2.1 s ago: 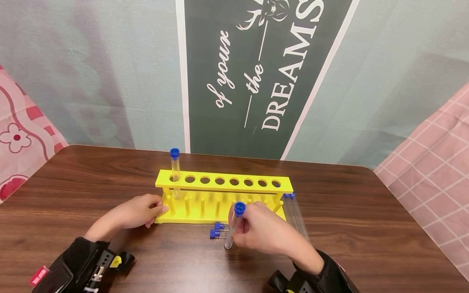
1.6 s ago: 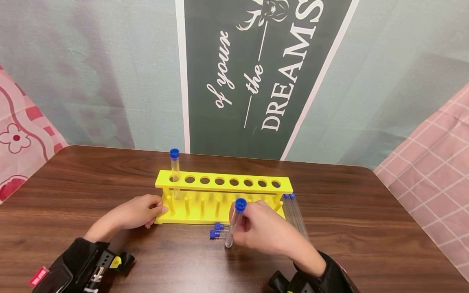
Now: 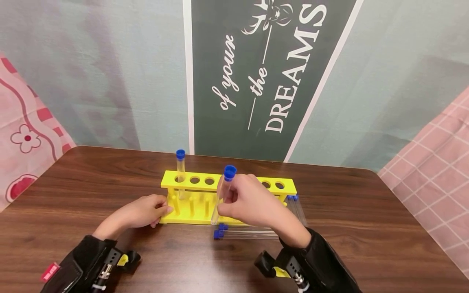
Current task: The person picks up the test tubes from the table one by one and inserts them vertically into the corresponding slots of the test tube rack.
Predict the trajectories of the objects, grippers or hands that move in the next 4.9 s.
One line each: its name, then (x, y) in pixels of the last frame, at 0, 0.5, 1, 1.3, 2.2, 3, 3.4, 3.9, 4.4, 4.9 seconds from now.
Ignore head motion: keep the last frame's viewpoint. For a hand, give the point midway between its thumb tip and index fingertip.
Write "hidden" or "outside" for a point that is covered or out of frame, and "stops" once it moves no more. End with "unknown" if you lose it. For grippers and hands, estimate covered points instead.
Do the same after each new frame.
clear test tube with blue cap: (222, 195) (216, 183) (210, 173) (208, 167) (202, 154) (199, 154) (198, 162) (197, 169) (196, 173) (196, 175)
right hand: (228, 207) (220, 193) (216, 184) (213, 178) (204, 164) (201, 163) (201, 170) (197, 178) (198, 182) (201, 183)

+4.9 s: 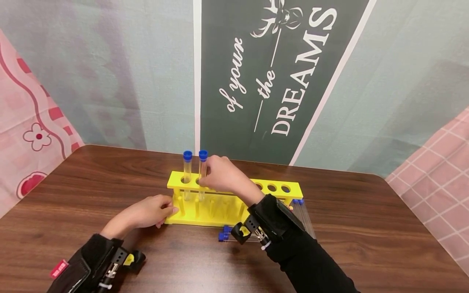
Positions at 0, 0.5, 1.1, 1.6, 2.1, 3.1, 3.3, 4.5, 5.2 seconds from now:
right hand: (207, 185) (207, 186) (206, 185) (211, 186) (217, 190) (233, 207) (234, 211) (245, 238) (247, 241)

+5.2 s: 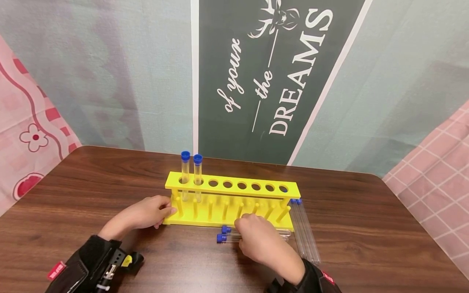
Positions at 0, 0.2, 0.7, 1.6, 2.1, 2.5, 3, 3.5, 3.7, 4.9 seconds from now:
clear test tube with blue cap: (235, 238) (235, 240) (236, 243) (236, 244) (239, 237) (242, 233) (248, 229) (250, 227) (250, 224) (250, 221)
right hand: (245, 241) (245, 241) (244, 242) (245, 243) (248, 242) (252, 241) (253, 235) (255, 228) (255, 225) (256, 223)

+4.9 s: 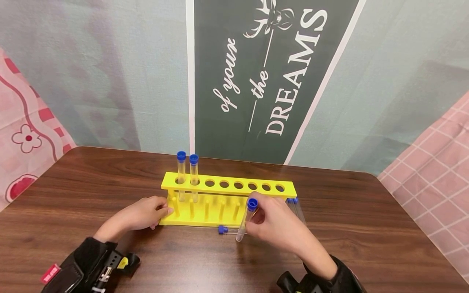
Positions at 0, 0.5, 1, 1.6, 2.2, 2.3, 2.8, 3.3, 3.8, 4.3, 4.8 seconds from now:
clear test tube with blue cap: (246, 221) (246, 221) (245, 220) (242, 218) (233, 208) (232, 205) (226, 194) (224, 182) (220, 171) (219, 161) (216, 156)
right hand: (252, 222) (252, 222) (251, 222) (250, 219) (240, 208) (238, 206) (234, 193) (231, 183) (228, 170) (225, 159) (222, 154)

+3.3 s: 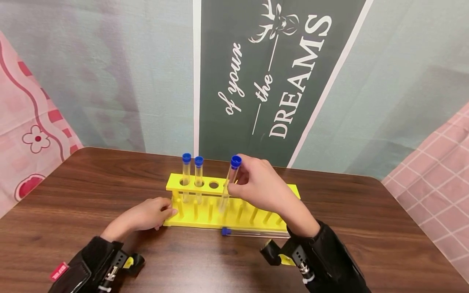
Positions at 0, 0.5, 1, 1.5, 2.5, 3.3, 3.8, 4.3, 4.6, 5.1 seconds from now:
clear test tube with blue cap: (229, 184) (225, 173) (224, 163) (221, 158) (218, 171) (216, 178) stops
right hand: (236, 185) (232, 172) (230, 162) (227, 156) (223, 168) (222, 179) (222, 181) (223, 182) (229, 183) (235, 193)

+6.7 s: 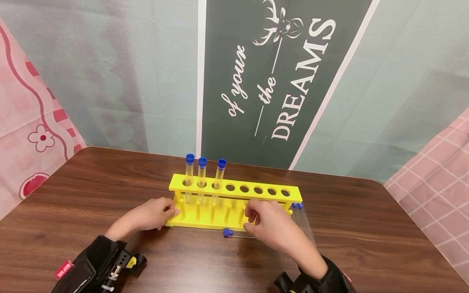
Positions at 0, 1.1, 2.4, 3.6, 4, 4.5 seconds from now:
clear test tube with blue cap: (245, 234) (245, 234) (242, 234) (239, 242) (240, 242) (238, 245)
right hand: (251, 224) (250, 238) (251, 240) (249, 243) stops

